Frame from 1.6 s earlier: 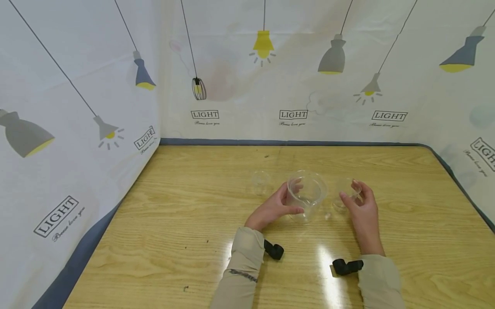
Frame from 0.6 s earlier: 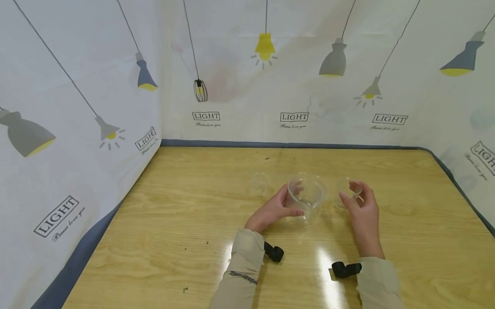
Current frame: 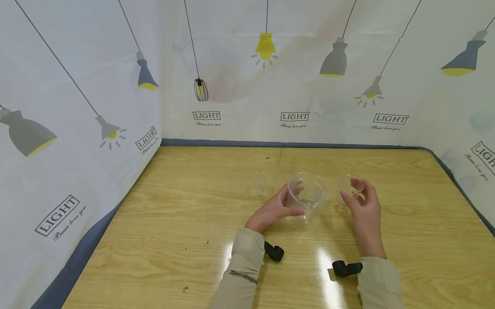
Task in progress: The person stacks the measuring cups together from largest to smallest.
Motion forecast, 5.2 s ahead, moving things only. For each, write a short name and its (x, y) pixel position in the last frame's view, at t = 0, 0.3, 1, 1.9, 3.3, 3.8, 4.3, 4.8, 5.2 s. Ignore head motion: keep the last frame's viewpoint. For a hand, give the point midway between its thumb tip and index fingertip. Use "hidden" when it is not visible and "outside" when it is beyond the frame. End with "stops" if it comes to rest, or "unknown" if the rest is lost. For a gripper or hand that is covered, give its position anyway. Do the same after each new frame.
medium clear plastic measuring cup: (348, 191) (350, 190) (352, 187) (350, 184) (339, 181) (331, 180) (329, 180) (326, 181) (324, 182)
right hand: (345, 183) (346, 181) (347, 180) (346, 176) (334, 176) (328, 176) (327, 177) (324, 178) (322, 178)

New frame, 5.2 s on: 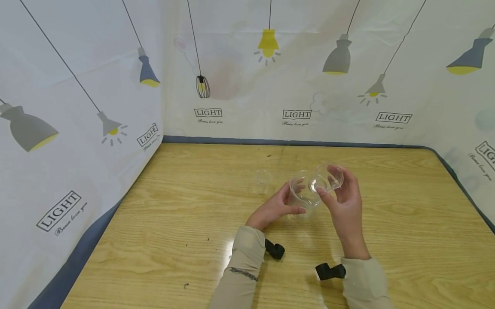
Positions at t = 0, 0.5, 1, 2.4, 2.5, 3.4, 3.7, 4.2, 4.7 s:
medium clear plastic measuring cup: (326, 180) (323, 181) (321, 182) (316, 185) (316, 185) (313, 187) stops
right hand: (324, 177) (321, 176) (318, 178) (314, 179) (313, 179) (310, 181) (309, 182) stops

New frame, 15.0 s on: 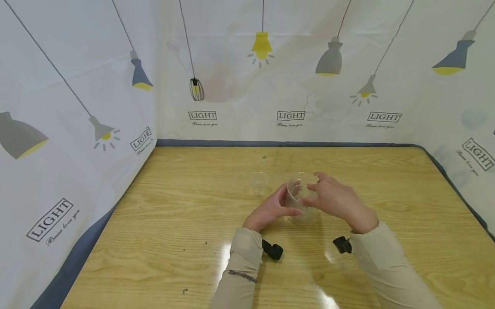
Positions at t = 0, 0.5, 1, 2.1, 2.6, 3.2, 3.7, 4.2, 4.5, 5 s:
right hand: (302, 193) (302, 193) (302, 193) (303, 192) (300, 189) (300, 187) (298, 188) (307, 180) (308, 181) (309, 183)

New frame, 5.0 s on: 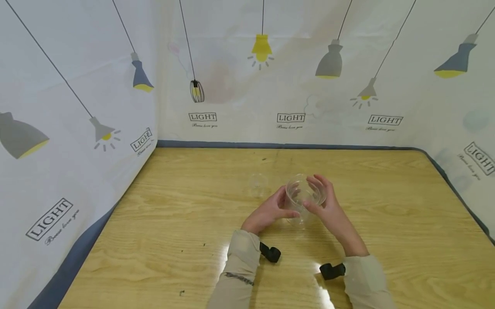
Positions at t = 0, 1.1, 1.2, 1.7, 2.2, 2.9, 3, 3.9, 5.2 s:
left hand: (295, 195) (296, 195) (296, 194) (295, 194) (296, 194) (294, 194) (292, 192) (287, 188) (249, 166)

